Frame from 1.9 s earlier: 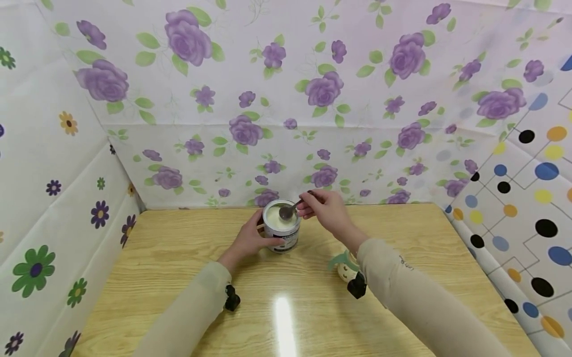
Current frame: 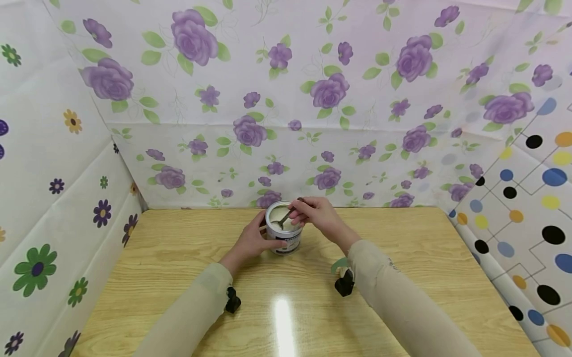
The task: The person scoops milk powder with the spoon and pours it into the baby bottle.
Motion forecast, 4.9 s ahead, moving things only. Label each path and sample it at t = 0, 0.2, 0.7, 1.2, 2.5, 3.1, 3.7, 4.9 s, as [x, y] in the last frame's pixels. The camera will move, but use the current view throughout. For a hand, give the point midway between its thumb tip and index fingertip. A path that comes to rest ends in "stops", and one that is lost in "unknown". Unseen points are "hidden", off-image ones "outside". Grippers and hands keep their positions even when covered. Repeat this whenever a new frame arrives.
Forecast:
metal spoon: [287, 215] [290, 213] [297, 210] [298, 212] [305, 203] [346, 205] [379, 229] [381, 248]
right hand: [288, 204] [293, 202] [306, 197] [309, 200] [320, 191] [359, 193] [394, 216] [394, 233]

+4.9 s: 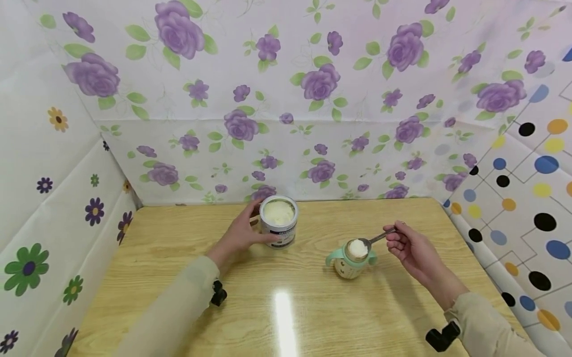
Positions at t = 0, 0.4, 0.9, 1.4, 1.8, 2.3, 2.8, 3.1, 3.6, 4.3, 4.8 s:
left hand: [269, 216] [274, 209] [320, 232] [342, 246] [350, 253] stops
right hand: [386, 225] [386, 224] [385, 225] [383, 225] [381, 227] [382, 228] [382, 228] [380, 229] stops

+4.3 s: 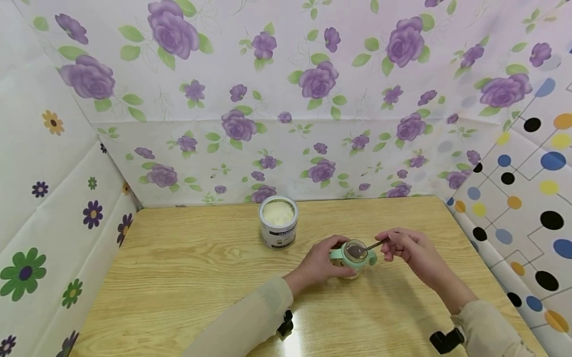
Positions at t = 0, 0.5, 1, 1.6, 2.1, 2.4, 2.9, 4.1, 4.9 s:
metal spoon: [371, 246] [371, 245] [373, 240] [374, 242] [381, 233] [381, 229] [369, 221] [318, 201] [291, 198]
left hand: [350, 255] [350, 254] [350, 254] [349, 255] [350, 254] [347, 250] [306, 230] [270, 218] [271, 220]
right hand: [378, 234] [378, 231] [381, 223] [384, 228] [393, 221] [395, 217] [385, 209] [331, 188] [293, 185]

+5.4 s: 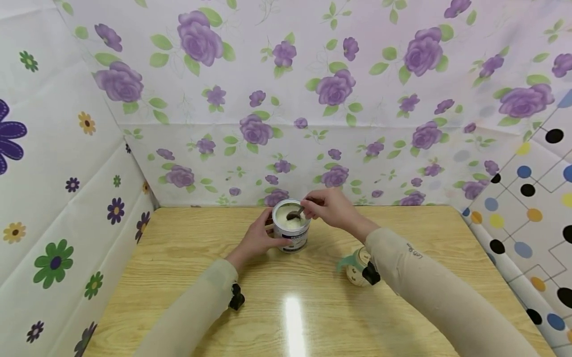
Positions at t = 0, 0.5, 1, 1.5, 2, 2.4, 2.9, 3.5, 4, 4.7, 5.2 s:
metal spoon: [299, 212] [297, 217] [300, 211] [306, 208] [306, 208] [307, 208] [308, 208] [306, 208] [306, 207] [318, 200] [341, 202]
right hand: [298, 205] [298, 206] [306, 198] [312, 196] [315, 197] [316, 197] [317, 199] [315, 199] [316, 197] [332, 188] [353, 192]

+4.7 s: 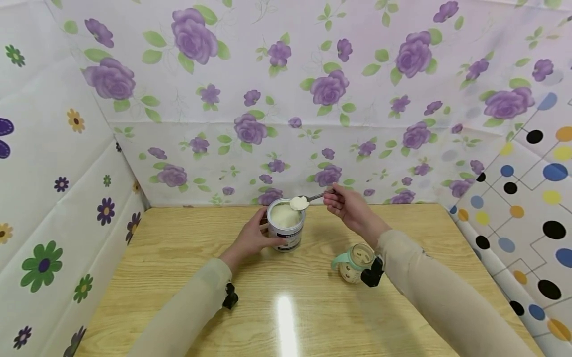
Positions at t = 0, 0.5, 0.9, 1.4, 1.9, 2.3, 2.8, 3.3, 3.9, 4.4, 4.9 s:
metal spoon: [313, 198] [335, 201] [364, 215] [382, 232] [382, 240] [382, 242] [382, 242] [381, 242] [380, 242] [376, 244] [374, 246]
left hand: [278, 222] [278, 222] [278, 222] [278, 222] [277, 221] [275, 213] [324, 238] [352, 250] [358, 258] stops
right hand: [326, 187] [347, 190] [376, 204] [395, 220] [395, 227] [394, 228] [393, 228] [391, 228] [390, 226] [383, 228] [379, 231]

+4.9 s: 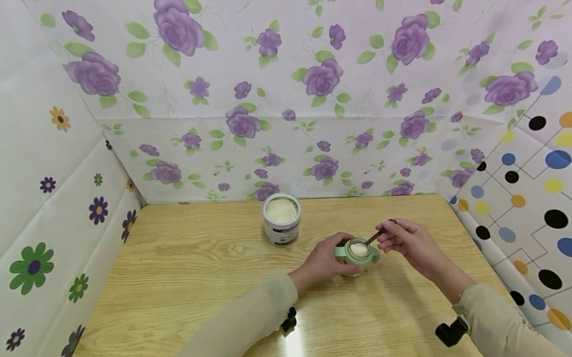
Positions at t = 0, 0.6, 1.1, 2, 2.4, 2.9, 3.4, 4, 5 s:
metal spoon: [371, 240] [370, 243] [372, 245] [376, 245] [376, 242] [378, 239] [382, 232] [372, 222] [335, 198]
left hand: [354, 252] [354, 252] [354, 253] [354, 253] [354, 253] [354, 253] [351, 248] [301, 211] [273, 213]
right hand: [376, 225] [373, 231] [377, 234] [385, 233] [387, 231] [390, 225] [394, 222] [385, 211] [348, 186]

